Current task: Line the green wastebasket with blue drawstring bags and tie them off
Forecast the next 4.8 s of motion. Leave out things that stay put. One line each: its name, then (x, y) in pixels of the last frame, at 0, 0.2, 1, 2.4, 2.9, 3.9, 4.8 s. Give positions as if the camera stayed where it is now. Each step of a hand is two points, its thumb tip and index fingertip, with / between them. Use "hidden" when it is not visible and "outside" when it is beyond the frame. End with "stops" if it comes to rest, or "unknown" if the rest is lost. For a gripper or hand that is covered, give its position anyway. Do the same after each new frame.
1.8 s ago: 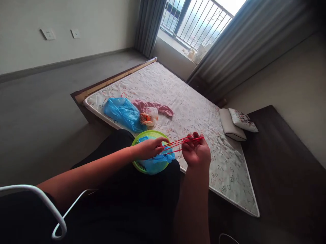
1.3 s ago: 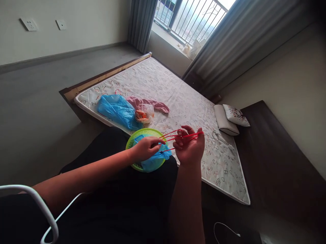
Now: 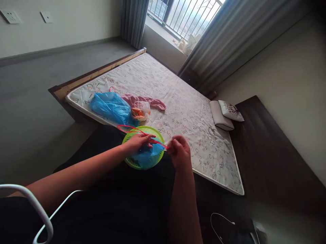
filled blue drawstring bag: (148, 155) (146, 156) (147, 156) (150, 152) (149, 152) (147, 150) (144, 147)
right hand: (171, 140)/(172, 141) (151, 155)/(152, 160) (155, 142)/(155, 143) (156, 147)/(158, 144) (168, 140)/(172, 140) (178, 144)/(176, 139) (157, 151)/(160, 147)

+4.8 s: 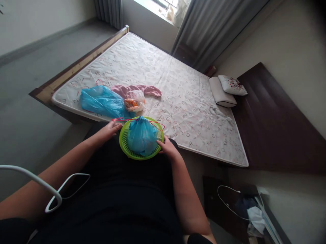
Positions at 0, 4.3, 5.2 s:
green plastic wastebasket: (142, 139) (180, 122) (175, 120)
filled blue drawstring bag: (142, 138) (139, 112) (143, 99)
pink cloth: (138, 91) (188, 124) (183, 122)
left hand: (123, 123)/(122, 119) (149, 123)/(150, 120) (161, 114)/(153, 105)
right hand: (156, 140)/(160, 135) (183, 136)/(185, 136) (177, 136)/(177, 136)

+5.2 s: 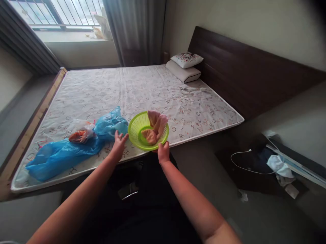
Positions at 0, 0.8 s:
green plastic wastebasket: (148, 131) (130, 156)
pink cloth: (155, 127) (123, 149)
left hand: (128, 136)/(118, 131) (118, 166)/(115, 154)
right hand: (157, 145)/(159, 143) (128, 146)/(124, 142)

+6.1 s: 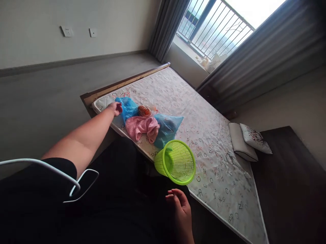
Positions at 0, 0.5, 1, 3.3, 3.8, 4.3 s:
empty blue drawstring bag: (127, 108) (157, 125) (147, 173) (183, 155) (188, 171) (176, 168)
left hand: (123, 99)/(121, 104) (161, 166)/(160, 167) (146, 198)/(146, 190) (170, 167)/(171, 168) (179, 152)/(180, 153) (168, 147)/(164, 150)
right hand: (173, 193)/(172, 191) (182, 184)/(176, 175) (173, 199)/(165, 187) (194, 180)/(189, 180) (204, 191)/(202, 188) (196, 184)/(191, 181)

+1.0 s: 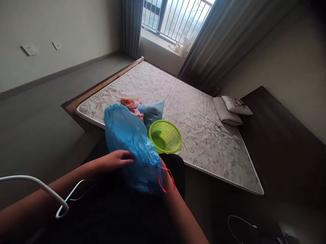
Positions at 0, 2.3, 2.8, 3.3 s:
empty blue drawstring bag: (131, 146) (166, 131) (174, 143) (162, 142)
left hand: (134, 163)/(135, 160) (160, 145)/(160, 145) (162, 130)/(164, 130) (151, 127)/(149, 131)
right hand: (154, 157)/(150, 154) (176, 145)/(173, 147) (190, 154)/(190, 153) (182, 150)/(179, 150)

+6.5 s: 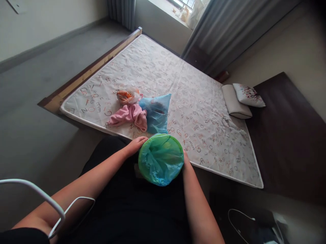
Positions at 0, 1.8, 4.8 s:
green plastic wastebasket: (161, 160) (158, 159) (173, 145)
empty blue drawstring bag: (161, 161) (159, 158) (165, 146)
left hand: (148, 139)/(149, 141) (148, 144)/(149, 138) (133, 95)/(132, 101)
right hand: (177, 144)/(176, 146) (156, 144)/(155, 143) (183, 153)/(182, 150)

